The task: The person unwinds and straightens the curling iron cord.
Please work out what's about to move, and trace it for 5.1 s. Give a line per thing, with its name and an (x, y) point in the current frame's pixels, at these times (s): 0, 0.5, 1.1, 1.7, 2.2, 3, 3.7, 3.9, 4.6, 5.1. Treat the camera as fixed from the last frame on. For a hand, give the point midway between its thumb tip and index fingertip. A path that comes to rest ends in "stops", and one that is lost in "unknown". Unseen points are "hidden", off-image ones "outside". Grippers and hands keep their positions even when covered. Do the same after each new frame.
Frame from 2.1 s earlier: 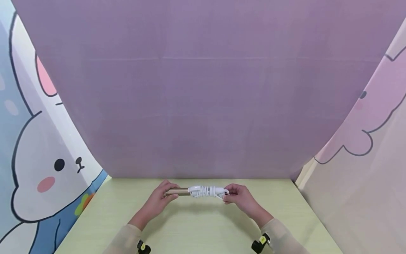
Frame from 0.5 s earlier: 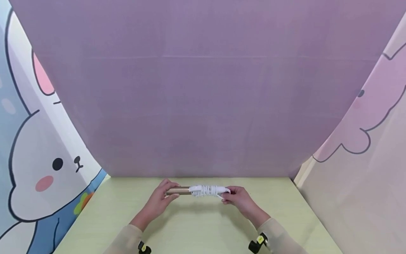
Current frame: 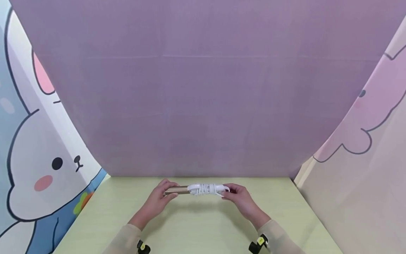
white and gold curling iron with cord: (196, 189) (194, 188) (193, 188) (193, 188) (193, 188) (191, 189) (191, 193) (191, 192) (187, 183) (187, 187)
left hand: (177, 191) (175, 191) (174, 190) (174, 191) (175, 190) (173, 192) (173, 194) (173, 194) (169, 188) (169, 191)
right hand: (220, 191) (222, 187) (223, 189) (222, 194) (222, 197) (225, 194) (226, 184) (226, 187) (223, 200) (226, 192)

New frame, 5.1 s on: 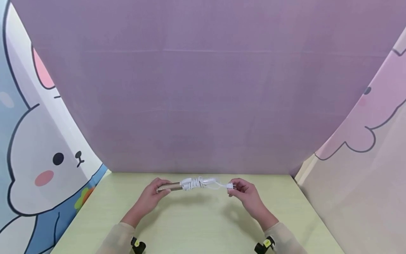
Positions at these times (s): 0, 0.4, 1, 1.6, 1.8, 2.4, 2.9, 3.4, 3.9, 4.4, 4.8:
right hand: (227, 189) (231, 180) (232, 183) (237, 192) (236, 194) (238, 196) (232, 193) (219, 199) (215, 203) (223, 187) (228, 181)

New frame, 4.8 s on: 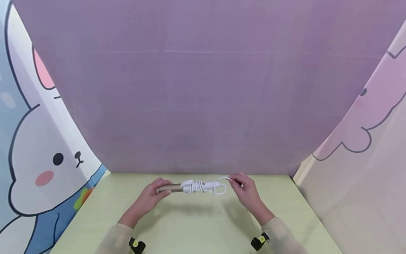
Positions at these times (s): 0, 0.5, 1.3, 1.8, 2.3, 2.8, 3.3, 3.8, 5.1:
right hand: (227, 181) (224, 189) (221, 192) (226, 178) (228, 176) (231, 181) (232, 187) (231, 193) (207, 203)

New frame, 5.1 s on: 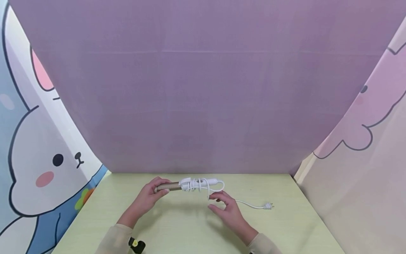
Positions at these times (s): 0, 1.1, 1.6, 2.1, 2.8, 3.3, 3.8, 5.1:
right hand: (207, 202) (213, 196) (220, 183) (221, 187) (214, 204) (216, 200) (224, 180) (223, 203)

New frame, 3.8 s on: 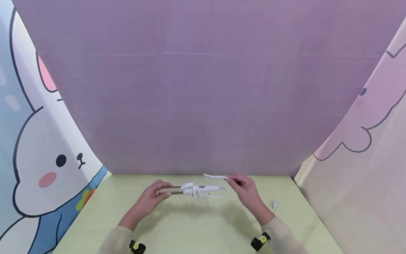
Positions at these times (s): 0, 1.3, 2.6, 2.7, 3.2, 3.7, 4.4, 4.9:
right hand: (225, 181) (224, 204) (196, 203) (197, 203) (204, 196) (214, 183) (222, 178) (217, 195)

